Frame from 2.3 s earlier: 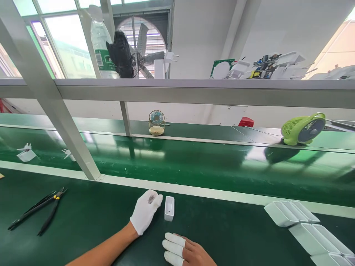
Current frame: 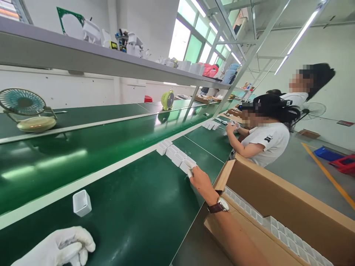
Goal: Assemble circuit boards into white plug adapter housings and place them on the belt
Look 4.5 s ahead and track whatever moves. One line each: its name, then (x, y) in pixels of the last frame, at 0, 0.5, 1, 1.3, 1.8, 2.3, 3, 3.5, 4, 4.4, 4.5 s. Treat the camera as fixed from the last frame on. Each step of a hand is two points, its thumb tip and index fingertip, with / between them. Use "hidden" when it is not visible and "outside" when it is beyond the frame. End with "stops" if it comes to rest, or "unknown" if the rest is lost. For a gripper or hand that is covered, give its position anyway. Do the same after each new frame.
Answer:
white adapter housing: (186, 168) (159, 158) (158, 150) stops
white adapter housing: (177, 159) (177, 159) (177, 159) (177, 159) (157, 159) (153, 154) stops
right hand: (196, 174)/(191, 175) (164, 164)/(163, 164) (160, 157)/(162, 157) (182, 161)/(180, 161) (164, 165)/(162, 166) (155, 161)/(156, 159) (128, 175)/(125, 169) (104, 187)/(97, 188) (100, 177)/(94, 174) (99, 193)/(89, 193) (99, 194)/(90, 194)

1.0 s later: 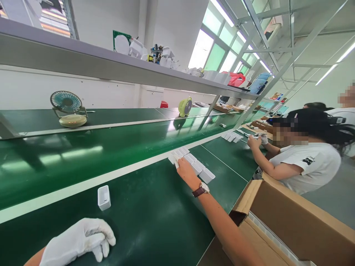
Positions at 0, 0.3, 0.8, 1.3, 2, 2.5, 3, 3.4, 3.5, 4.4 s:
white adapter housing: (193, 169) (193, 169) (173, 166) (169, 160) stops
left hand: (107, 233)/(112, 244) (107, 231)/(112, 242) (110, 231)/(114, 241) (108, 231)/(114, 239) (105, 234)/(111, 237) (90, 193)/(85, 196) (108, 201)/(101, 184) (108, 201)/(102, 186) (108, 201)/(102, 186) (109, 208)/(106, 190)
right hand: (176, 165)/(178, 164) (200, 172)/(197, 172) (179, 173)/(178, 174) (170, 167)/(171, 166) (146, 177)/(143, 171) (124, 185)/(118, 185) (120, 175)/(115, 171) (118, 191)/(109, 188) (118, 192)/(110, 189) (117, 194)/(111, 189)

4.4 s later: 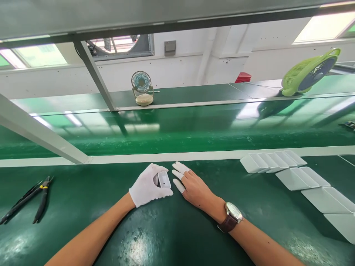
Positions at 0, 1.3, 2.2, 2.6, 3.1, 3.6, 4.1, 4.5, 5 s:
left hand: (168, 190)/(166, 170) (165, 180)/(162, 163) (158, 220)/(175, 221) (161, 221)/(175, 222) (147, 162)/(150, 151) (148, 158)/(151, 157) (161, 188)/(160, 160) (163, 180)/(160, 159) (163, 178)/(161, 164)

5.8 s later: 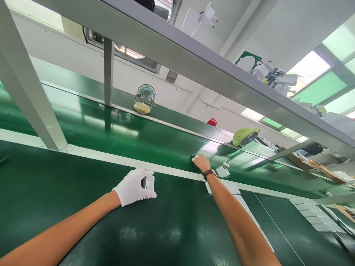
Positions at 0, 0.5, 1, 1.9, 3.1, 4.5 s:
white adapter housing: (149, 183) (148, 183) (148, 188) (149, 191) (151, 195) (151, 198)
circuit board with white plug: (195, 158) (165, 197) (189, 211) (187, 214) (192, 214) (176, 202)
left hand: (153, 192)/(152, 173) (151, 193)/(150, 169) (148, 196)/(155, 174) (151, 198)/(155, 179) (155, 199)/(158, 183) (155, 199)/(157, 187)
right hand: (192, 157)/(195, 155) (166, 198)/(162, 179) (172, 199)/(171, 182) (167, 205)/(170, 186) (167, 204)/(170, 186) (158, 206)/(152, 195)

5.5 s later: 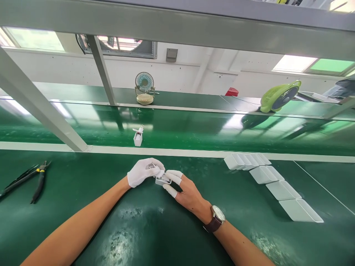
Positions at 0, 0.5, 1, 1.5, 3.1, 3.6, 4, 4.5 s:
white adapter housing: (163, 180) (157, 181) (153, 182) (153, 181) (130, 134) (175, 150) stops
circuit board with white plug: (160, 174) (155, 174) (152, 173) (143, 178) (124, 132) (169, 146) stops
white adapter housing: (231, 162) (231, 162) (231, 162) (231, 162) (231, 162) (231, 162) (231, 159) (177, 157)
left hand: (160, 169)/(162, 168) (161, 169)/(163, 167) (161, 167)/(163, 157) (169, 183)/(169, 167) (130, 141)/(124, 137) (216, 169)/(216, 165) (238, 176)/(239, 170) (183, 159)/(175, 160)
right hand: (168, 183)/(164, 173) (167, 185)/(160, 178) (170, 179)/(166, 173) (173, 170)/(168, 169) (167, 184)/(163, 181) (162, 189)/(164, 185) (167, 188)/(166, 185) (164, 188)/(166, 185)

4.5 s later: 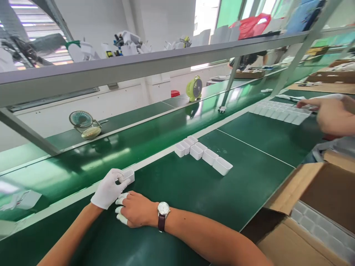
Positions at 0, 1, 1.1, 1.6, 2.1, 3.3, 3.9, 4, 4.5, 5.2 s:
white adapter housing: (128, 177) (117, 193) (118, 192) (120, 191) (121, 191) (123, 190) (124, 193) (123, 195) (116, 196) (116, 194)
white adapter housing: (196, 152) (196, 152) (193, 152) (178, 161) hidden (165, 155) stops
left hand: (127, 177)/(120, 182) (116, 197)/(112, 183) (118, 197)/(113, 183) (118, 197)/(114, 183) (118, 198)/(115, 183) (120, 199)/(116, 183) (120, 204)/(116, 180) (120, 206)/(118, 181) (117, 199)/(114, 184) (114, 200)/(116, 184)
right hand: (119, 217)/(123, 211) (167, 165)/(168, 165) (183, 158)/(185, 160) (178, 167)/(178, 170) unknown

